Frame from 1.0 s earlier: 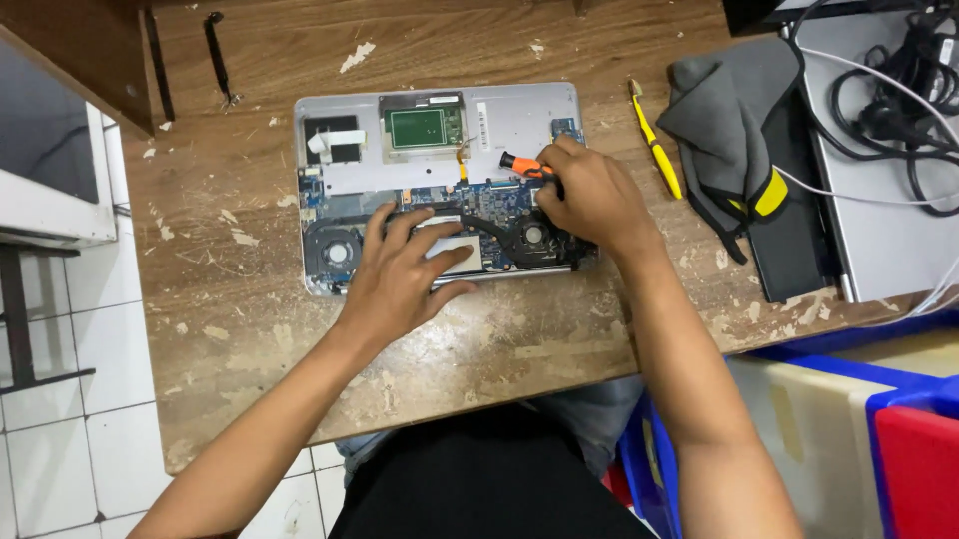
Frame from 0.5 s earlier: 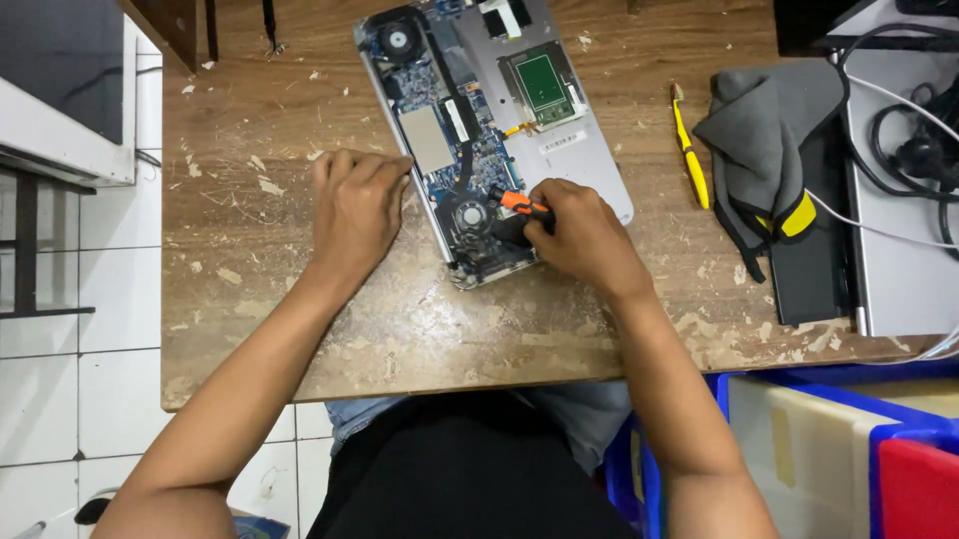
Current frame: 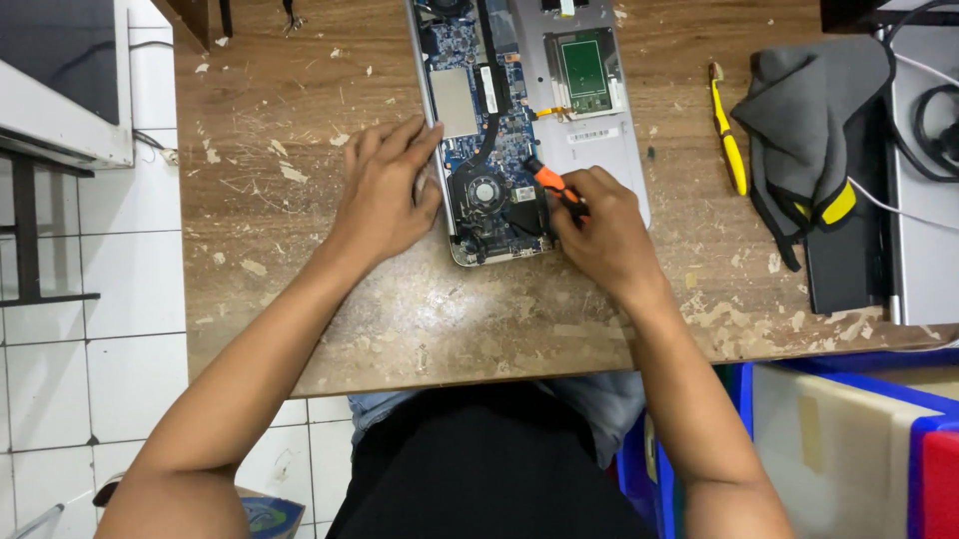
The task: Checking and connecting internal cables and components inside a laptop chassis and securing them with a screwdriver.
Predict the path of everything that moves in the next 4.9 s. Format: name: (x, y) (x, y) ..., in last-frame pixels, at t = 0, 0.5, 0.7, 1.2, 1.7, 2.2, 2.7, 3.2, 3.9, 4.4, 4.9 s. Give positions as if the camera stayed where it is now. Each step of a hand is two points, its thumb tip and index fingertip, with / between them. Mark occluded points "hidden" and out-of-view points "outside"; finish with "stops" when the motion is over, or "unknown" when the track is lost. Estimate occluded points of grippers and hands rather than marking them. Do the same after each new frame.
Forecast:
open silver laptop chassis: (524, 105) (517, 107) (515, 106) (505, 106) stops
orange and black screwdriver: (563, 192) (656, 193) (651, 187) (622, 191) (616, 198) stops
left hand: (429, 187)/(440, 135) (470, 257)/(456, 159) (470, 255)/(454, 155) (471, 232)/(465, 178) (433, 245)/(454, 209) (406, 218)/(408, 151) (394, 223)/(397, 175) (407, 228)/(401, 179) (414, 224)/(402, 154) (416, 216)/(402, 147) (408, 206)/(402, 150)
right hand: (559, 206)/(560, 190) (645, 195)/(657, 187) (640, 191)/(648, 188) (621, 195)/(637, 176) (490, 244)/(491, 203) (426, 213)/(422, 206) (418, 209)/(414, 205) (420, 207)/(414, 203) (417, 199)/(407, 197) (424, 199)/(415, 190) (429, 211)/(422, 205)

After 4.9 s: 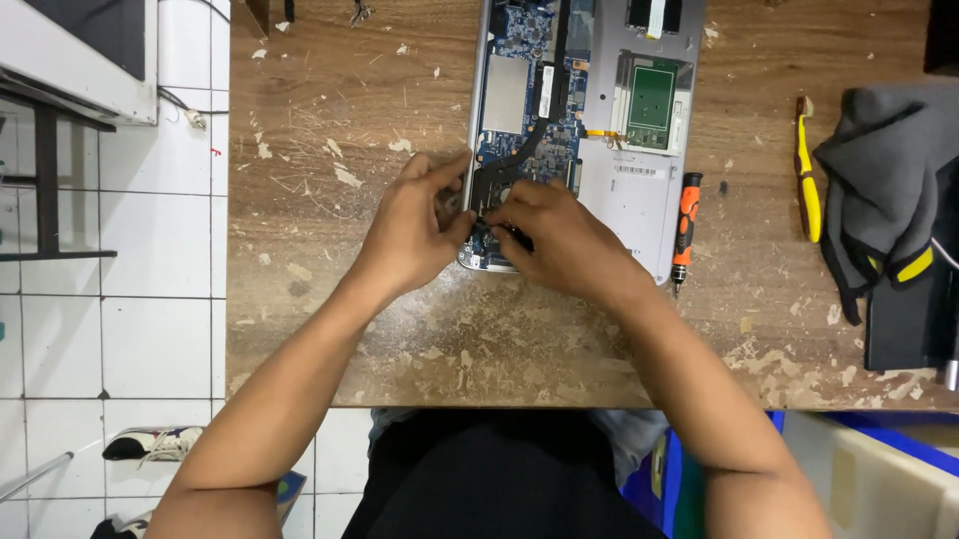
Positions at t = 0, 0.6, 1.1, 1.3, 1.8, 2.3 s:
left hand: (473, 224)/(472, 163) (469, 225)/(482, 170) (470, 231)/(482, 172) (471, 232)/(482, 172) stops
right hand: (496, 233)/(489, 225) (499, 227)/(491, 221) (491, 220)/(482, 211) (488, 221)/(478, 214) (481, 215)/(486, 214) (506, 229)/(494, 217)

